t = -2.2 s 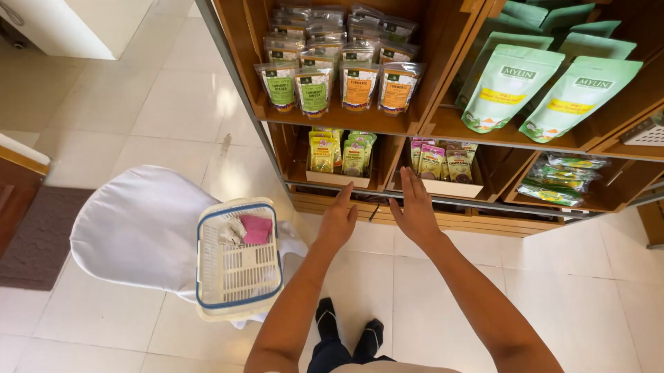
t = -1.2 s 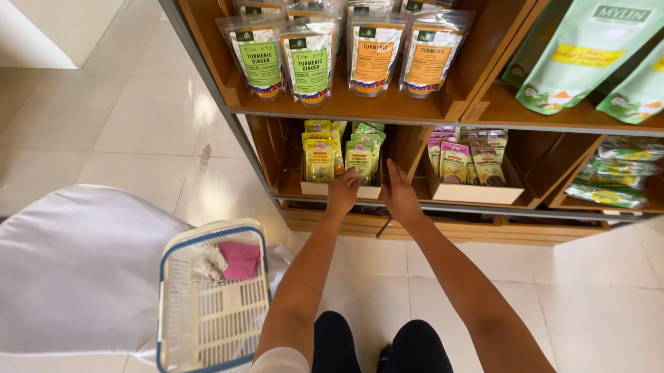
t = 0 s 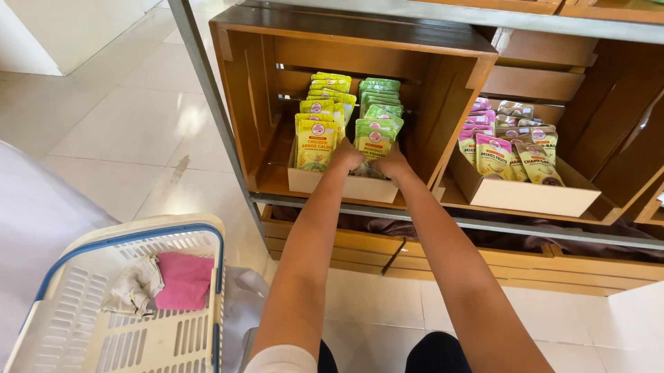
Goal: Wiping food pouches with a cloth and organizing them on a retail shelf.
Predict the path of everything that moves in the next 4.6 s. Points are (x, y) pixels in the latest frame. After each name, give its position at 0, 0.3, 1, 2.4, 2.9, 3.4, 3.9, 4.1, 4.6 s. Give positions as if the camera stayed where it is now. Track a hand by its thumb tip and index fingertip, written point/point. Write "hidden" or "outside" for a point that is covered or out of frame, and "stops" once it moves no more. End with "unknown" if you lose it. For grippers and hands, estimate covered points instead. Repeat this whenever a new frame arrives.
white plastic basket with blue handles: (130, 311) (130, 311) (130, 311) (130, 311) (130, 311) (130, 311) (130, 311) outside outside
pink cloth: (184, 281) (184, 281) (184, 281) (184, 281) (184, 281) (150, 300) (107, 344) (132, 317) (132, 317)
bunch of green food pouches: (373, 145) (365, 146) (368, 157) (132, 343) (158, 323) (156, 308) (161, 312) (157, 310) (181, 282)
left hand: (361, 158)/(349, 145) (356, 159)/(347, 153) (356, 148)/(346, 144) (40, 328)/(71, 323) (103, 341)/(122, 329) (107, 331)/(132, 312) (15, 364)/(36, 345) outside outside
right hand: (367, 165)/(383, 143) (362, 165)/(377, 143) (371, 163)/(385, 157) (127, 333)/(156, 315) (140, 318)/(169, 308) (136, 300)/(161, 292) (142, 306)/(171, 291) (144, 300)/(170, 284) (127, 367)/(165, 338)

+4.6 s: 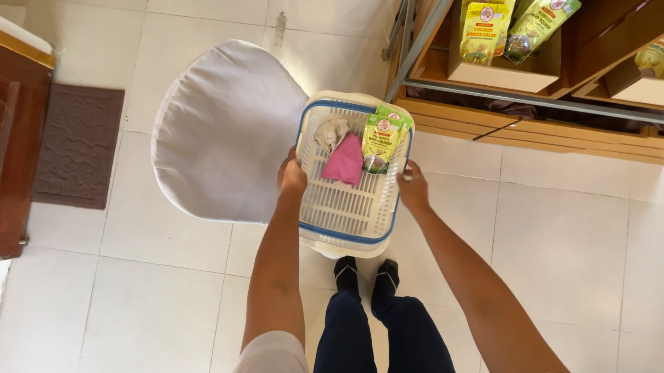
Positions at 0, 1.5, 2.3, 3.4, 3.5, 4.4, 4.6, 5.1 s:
white plastic basket with blue handles: (350, 176) (370, 162) (360, 150) stops
bunch of green food pouches: (539, 27) (539, 27) (539, 27) outside outside outside outside (540, 81)
left hand: (300, 163)/(294, 147) (318, 176)/(314, 152) (539, 122)/(540, 108) outside outside outside outside (560, 81)/(546, 76)
right hand: (397, 175)/(408, 161) (421, 191)/(427, 168) (591, 110)/(586, 100) outside outside outside outside (595, 67)/(590, 71)

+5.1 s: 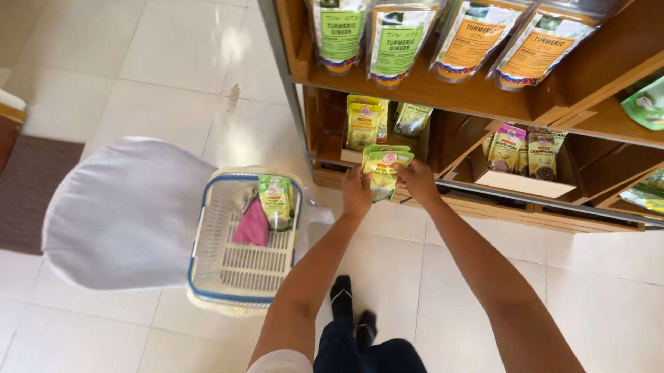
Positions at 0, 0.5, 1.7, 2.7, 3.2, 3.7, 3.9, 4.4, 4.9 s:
bunch of green food pouches: (385, 171) (329, 215) (268, 222) (268, 200) stops
bunch of green food pouches: (413, 119) (413, 119) (413, 119) (413, 119) (413, 119) (413, 119) (413, 119) (409, 63) (409, 71)
left hand: (372, 174)/(366, 170) (312, 219)/(307, 212) (253, 222)/(248, 202) (368, 206)/(372, 195) (392, 155)/(394, 143) (397, 114)/(393, 105) (402, 105)/(395, 93) (403, 79)/(392, 64) (409, 79)/(398, 73)
right hand: (397, 166)/(398, 167) (334, 210)/(337, 211) (274, 215)/(284, 201) (403, 211)/(399, 194) (415, 158)/(420, 145) (415, 104)/(424, 95) (416, 90)/(431, 80) (412, 74)/(431, 62) (413, 77)/(433, 67)

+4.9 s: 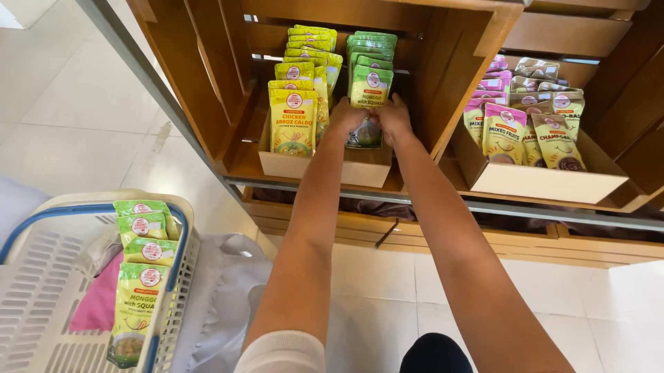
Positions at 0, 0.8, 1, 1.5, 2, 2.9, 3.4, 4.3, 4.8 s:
bunch of green food pouches: (368, 104) (347, 178) (328, 222) (238, 341) outside outside outside (114, 291) (114, 291)
left hand: (369, 113)/(354, 108) (333, 184)/(326, 180) (315, 225)/(308, 217) (212, 354)/(206, 326) outside (62, 372)/(88, 335) outside/(39, 355) outside/(309, 330) (336, 201)/(332, 178)
right hand: (374, 111)/(399, 98) (348, 173)/(367, 172) (314, 247)/(348, 217) outside/(264, 342) outside outside/(115, 350) outside (366, 353)/(351, 322) (374, 185)/(381, 177)

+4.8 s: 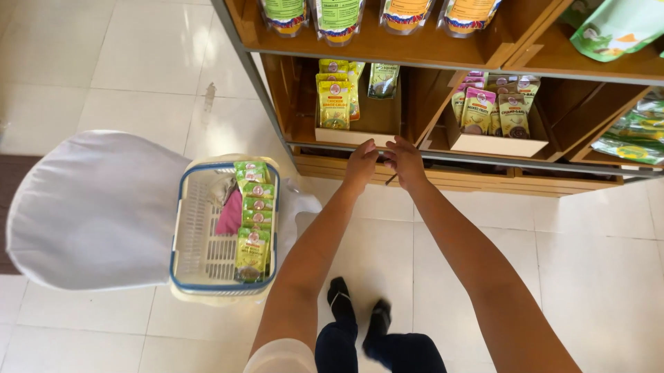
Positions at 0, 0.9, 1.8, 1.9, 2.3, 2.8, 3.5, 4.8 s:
bunch of green food pouches: (383, 81) (384, 46) (378, 46) (377, 48) (373, 67) (381, 106) (339, 204) (261, 262)
left hand: (375, 153)/(371, 140) (383, 69)/(373, 63) (378, 62)/(370, 64) (375, 66)/(370, 62) (373, 75)/(360, 67) (380, 107)/(364, 97) (313, 200)/(310, 194) (226, 258)/(208, 242)
right hand: (394, 144)/(397, 138) (382, 75)/(390, 64) (380, 79)/(388, 74) (379, 77)/(386, 74) (383, 90)/(395, 82) (389, 99)/(395, 94) (318, 232)/(332, 211) (216, 257)/(236, 242)

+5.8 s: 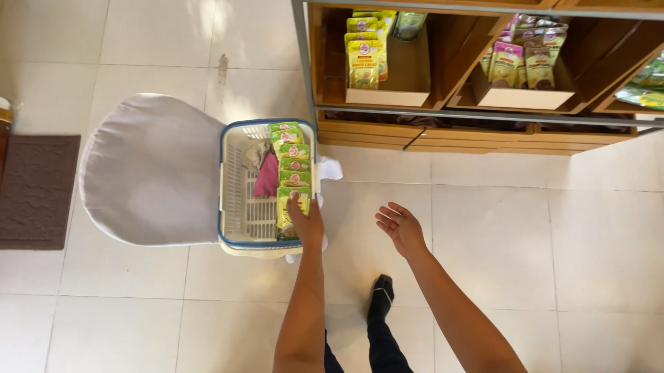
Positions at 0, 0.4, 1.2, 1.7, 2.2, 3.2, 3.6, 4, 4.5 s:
single green food pouch: (410, 25) (410, 25) (410, 25) (410, 25) (410, 25) (410, 25) (410, 25) (398, 15) (411, 27)
cardboard display box with yellow pouches: (388, 68) (388, 68) (388, 68) (388, 68) (390, 42) (399, 24) (393, 22) stops
left hand: (316, 200)/(299, 192) (426, 205)/(422, 192) (396, 124)/(392, 119) (394, 77)/(388, 80) (374, 62)/(352, 77) (380, 39)/(374, 37) (406, 24)/(404, 15) (404, 26)/(404, 14) (401, 38)/(392, 28)
right hand: (394, 213)/(391, 204) (433, 203)/(430, 193) (424, 123)/(418, 124) (427, 72)/(425, 79) (422, 63)/(426, 68) (420, 63)/(427, 67) (422, 3)/outside outside (428, 0)/outside

